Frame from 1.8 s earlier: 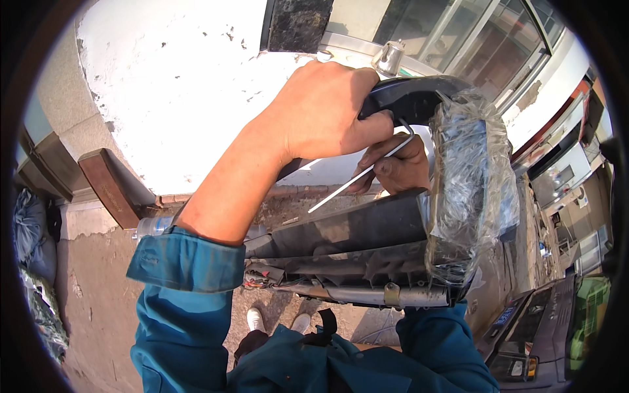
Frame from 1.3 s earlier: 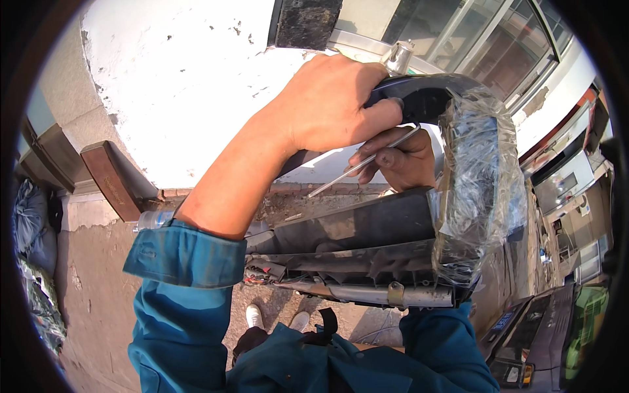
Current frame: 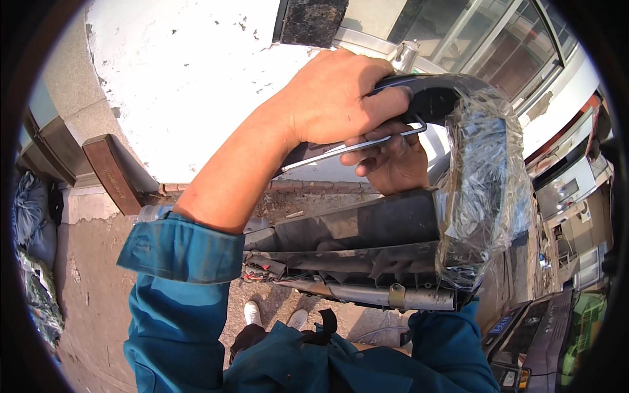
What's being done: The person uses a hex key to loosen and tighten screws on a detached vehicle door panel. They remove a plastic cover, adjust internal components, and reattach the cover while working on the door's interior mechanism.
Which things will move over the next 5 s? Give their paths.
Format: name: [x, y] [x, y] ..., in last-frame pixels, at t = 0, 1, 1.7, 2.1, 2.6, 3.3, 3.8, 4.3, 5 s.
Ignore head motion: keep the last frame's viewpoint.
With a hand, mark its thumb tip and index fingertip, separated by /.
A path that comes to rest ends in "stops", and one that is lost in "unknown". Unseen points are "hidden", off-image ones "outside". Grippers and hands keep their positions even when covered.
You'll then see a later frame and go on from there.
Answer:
silver hex key: [356, 147] [425, 143] [425, 116] [411, 156] [365, 262] [433, 205] [434, 191] [436, 193] [435, 207]
purple truck door: [332, 226] [333, 216] [337, 224] [334, 225] [296, 257] [276, 262] [265, 259] [261, 275] [293, 259]
left hand: [397, 95]/[379, 89] [403, 96]/[376, 83] [400, 105]/[378, 87] [409, 95]/[385, 91] [393, 90]/[382, 90] [397, 96]/[395, 86] [398, 108]/[406, 89] [403, 141]/[420, 129] [420, 159]/[431, 153]
right hand: [397, 136]/[361, 130] [425, 158]/[411, 156] [445, 150]/[442, 142] [516, 201]/[516, 192] [354, 266]/[373, 247] [430, 221]/[424, 194] [442, 222]/[439, 192] [434, 216]/[428, 187] [443, 249]/[406, 205]

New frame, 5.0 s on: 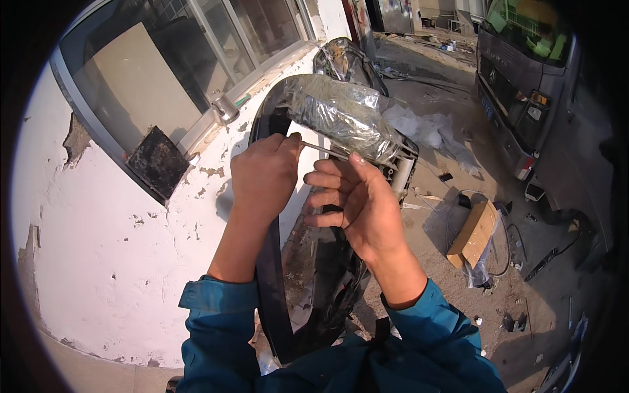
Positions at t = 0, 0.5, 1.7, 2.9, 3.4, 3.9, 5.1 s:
silver hex key: [327, 151] [321, 147] [332, 160] [329, 163] [324, 158] [341, 156] [332, 165]
purple truck door: [329, 257] [320, 240] [319, 226] [321, 238] [319, 225] [326, 223] [327, 217]
left hand: [297, 147]/[297, 137] [261, 139]/[258, 127] [305, 156]/[309, 142] [301, 158]/[303, 142] [301, 153]/[300, 140] [311, 153]/[310, 140] [308, 155]/[304, 141]
right hand: [353, 156]/[320, 169] [352, 158]/[330, 175] [364, 162]/[352, 179] [348, 167]/[337, 177] [354, 179]/[354, 161] [358, 185]/[360, 182] [356, 184]/[353, 172]

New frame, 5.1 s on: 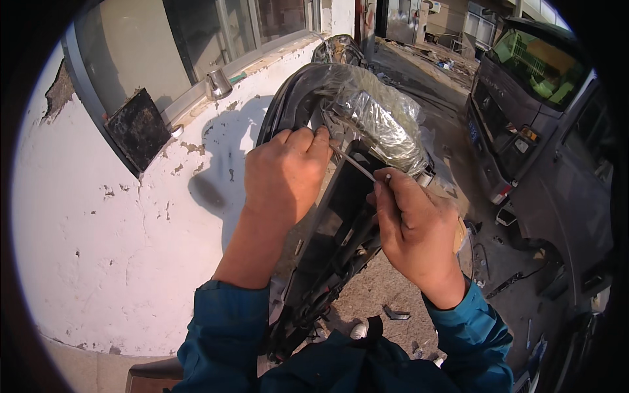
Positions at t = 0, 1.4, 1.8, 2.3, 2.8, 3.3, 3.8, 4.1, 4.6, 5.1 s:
silver hex key: [357, 165] [359, 151] [361, 150] [371, 151] [392, 156] [376, 151] [379, 138] [378, 140] [382, 138] [372, 147]
purple truck door: [334, 218] [327, 219] [326, 221] [325, 226] [321, 235] [320, 237] [321, 233] [324, 232] [326, 231] [331, 229]
left hand: [324, 148]/[323, 132] [307, 138]/[308, 137] [303, 127]/[295, 136] [306, 134]/[304, 135] [300, 131]/[300, 131] [307, 118]/[305, 119] [294, 116]/[294, 120] [293, 115]/[292, 120] [290, 116]/[289, 123] [287, 124]/[286, 130]
right hand: [380, 190]/[379, 177] [405, 160]/[375, 186] [390, 173]/[385, 156] [408, 158]/[378, 163] [417, 163]/[388, 172] [410, 162]/[384, 158] [414, 166]/[392, 158] [416, 156]/[388, 152] [418, 167]/[399, 162] [403, 167]/[388, 155]

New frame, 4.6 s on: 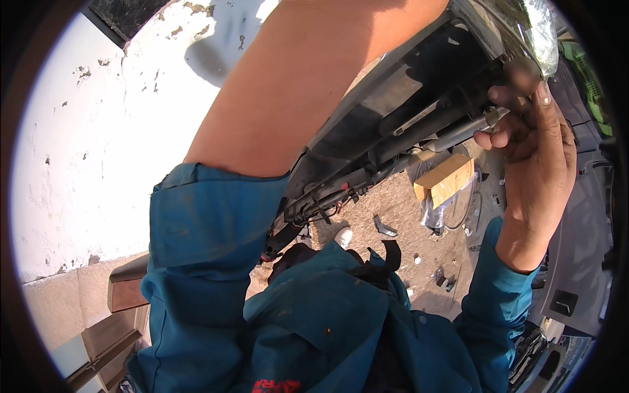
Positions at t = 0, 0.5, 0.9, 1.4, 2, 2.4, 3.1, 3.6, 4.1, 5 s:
silver hex key: [499, 31] [485, 33] [499, 35] [490, 43] [432, 130] [406, 246] [400, 255] [398, 257] [405, 262] [387, 261]
purple truck door: [369, 113] [372, 113] [372, 111] [367, 115] [319, 143] [308, 155] [290, 145] [283, 145] [273, 147] [263, 141]
left hand: outside outside outside outside outside outside outside/[170, 11] [174, 15]/[153, 45] [153, 48]/[135, 61] [264, 279]/[268, 283]
right hand: [537, 90]/[505, 69] [521, 78]/[499, 54] [546, 93]/[497, 65] [513, 82]/[508, 58] [450, 151]/[441, 146] [411, 248]/[406, 247] [404, 252]/[399, 252] [403, 256]/[399, 257] [415, 264]/[411, 264] [394, 265]/[390, 266]

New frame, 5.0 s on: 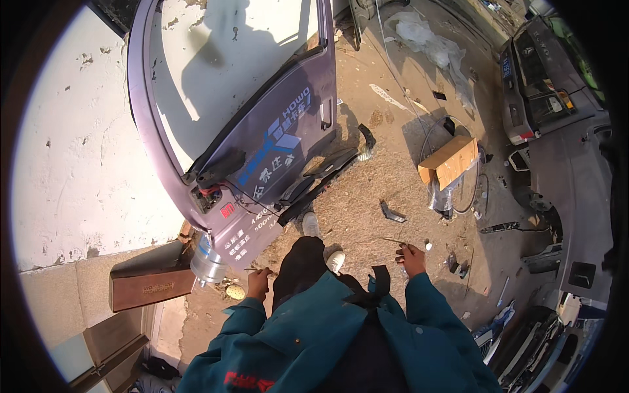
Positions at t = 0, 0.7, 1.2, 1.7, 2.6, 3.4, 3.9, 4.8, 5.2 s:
silver hex key: [395, 242] [436, 272] [442, 219] [436, 157] hidden [397, 122] [391, 149] [432, 242] [428, 246]
left hand: [266, 268]/[270, 272] [282, 242]/[287, 238] [299, 189]/[302, 192] [302, 75]/[303, 79] [264, 58]/[258, 61] [287, 53]/[283, 55] [374, 145]/[385, 148] [348, 241]/[353, 248] [351, 250]/[353, 259]
right hand: [403, 246]/[398, 247] [453, 261]/[447, 264] [443, 212]/[442, 214] [431, 159]/[430, 164] [390, 102]/[394, 101] [387, 118]/[387, 120] [389, 150]/[388, 149] [434, 231]/[431, 237] [431, 241]/[426, 244]

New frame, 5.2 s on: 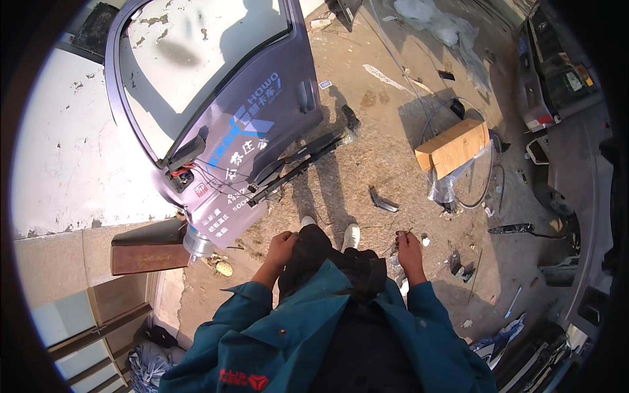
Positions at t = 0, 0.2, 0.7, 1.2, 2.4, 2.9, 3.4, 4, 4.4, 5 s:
silver hex key: [398, 239] [375, 246] [284, 241] [228, 235] [245, 267] [265, 265] [270, 230] [253, 221] [199, 204] [181, 194]
left hand: [296, 233]/[299, 243] [297, 244]/[296, 250] [261, 256]/[265, 257] [218, 252]/[219, 260] [187, 232]/[185, 234] [193, 210]/[195, 207] [192, 203]/[191, 200] [197, 202]/[193, 204] [205, 214]/[201, 215] [176, 202]/[172, 206]
right hand: [400, 234]/[397, 236] [381, 233]/[381, 232] [289, 218]/[289, 221] [231, 217]/[230, 224] [251, 246]/[246, 250] [276, 249]/[271, 249] [278, 214]/[273, 216] [255, 209]/[254, 207] [196, 191]/[196, 195] [187, 179]/[189, 185]

